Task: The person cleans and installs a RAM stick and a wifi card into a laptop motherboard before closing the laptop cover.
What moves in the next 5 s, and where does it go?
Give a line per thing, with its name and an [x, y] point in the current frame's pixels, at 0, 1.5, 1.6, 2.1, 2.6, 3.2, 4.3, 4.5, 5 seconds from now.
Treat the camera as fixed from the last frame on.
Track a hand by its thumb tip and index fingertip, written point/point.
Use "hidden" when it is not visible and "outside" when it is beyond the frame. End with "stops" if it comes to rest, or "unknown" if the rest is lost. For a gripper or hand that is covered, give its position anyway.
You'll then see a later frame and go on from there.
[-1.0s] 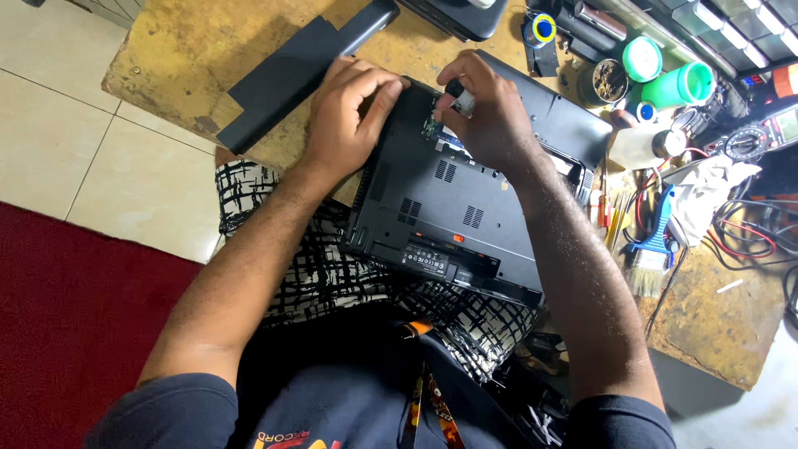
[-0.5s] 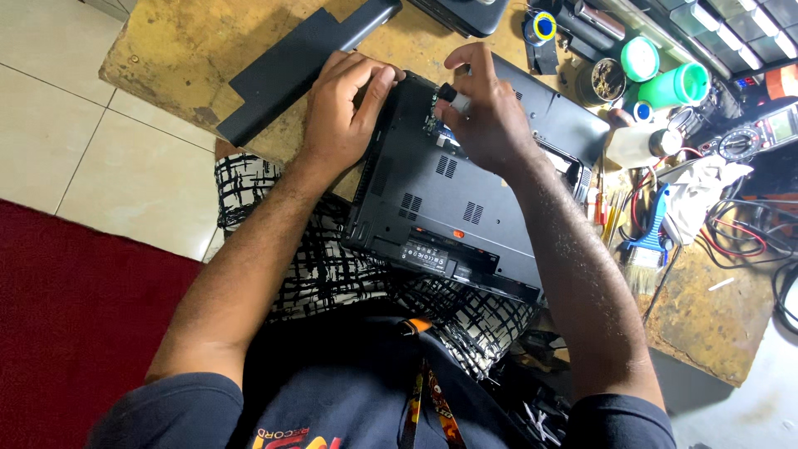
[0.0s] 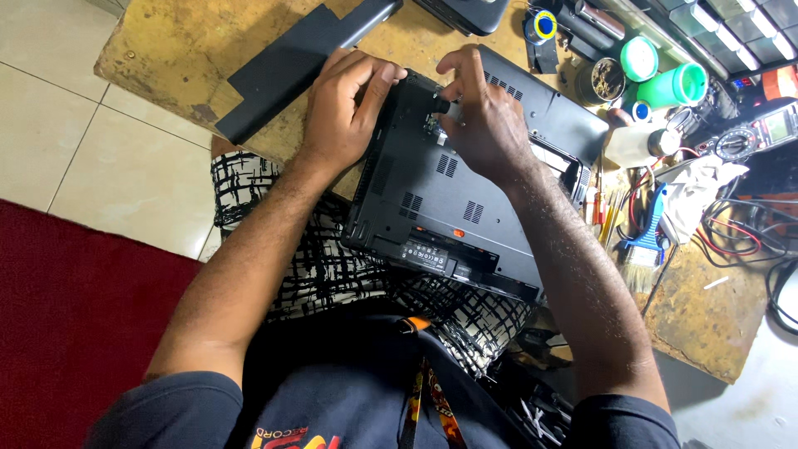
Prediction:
left hand: [389, 68]/[403, 77] [402, 66]/[412, 79] [403, 65]/[412, 79] [393, 69]/[407, 79] [400, 68]/[411, 76] [405, 68]/[413, 76] [352, 100]/[340, 45] [428, 183]/[431, 157] [432, 210]/[437, 184]
right hand: [452, 123]/[445, 74] [456, 101]/[452, 54] [449, 104]/[450, 50] [460, 101]/[446, 100] [465, 121]/[440, 115] [470, 137]/[438, 104] [571, 160]/[573, 129] [570, 145]/[566, 98] [561, 131]/[569, 90]

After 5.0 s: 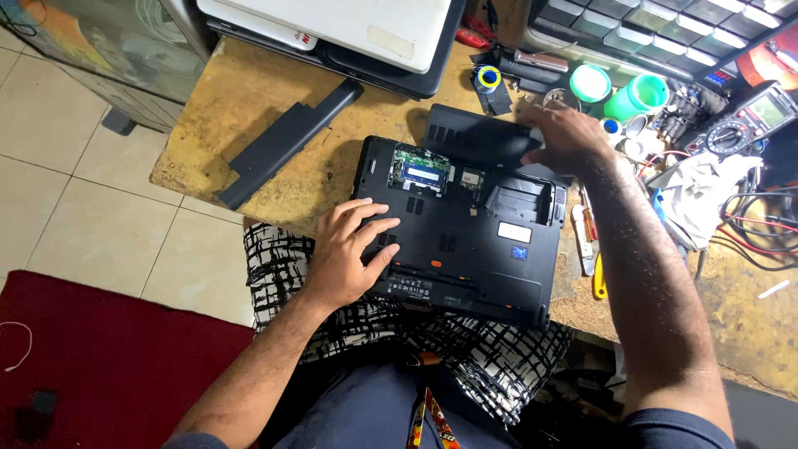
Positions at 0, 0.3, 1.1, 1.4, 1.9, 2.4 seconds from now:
black laptop access cover with vents: [494, 138] [497, 133] [461, 187] [459, 183] [457, 178] [467, 178]
left hand: [396, 243]/[397, 221] [394, 241]/[396, 220] [399, 222]/[400, 205] [400, 223]/[400, 207] [400, 221]/[401, 204] [451, 204]/[451, 158]
right hand: [522, 158]/[521, 123] [538, 138]/[539, 121] [486, 225]/[482, 163] [490, 220]/[484, 162] [490, 214]/[480, 159] [485, 212]/[475, 167]

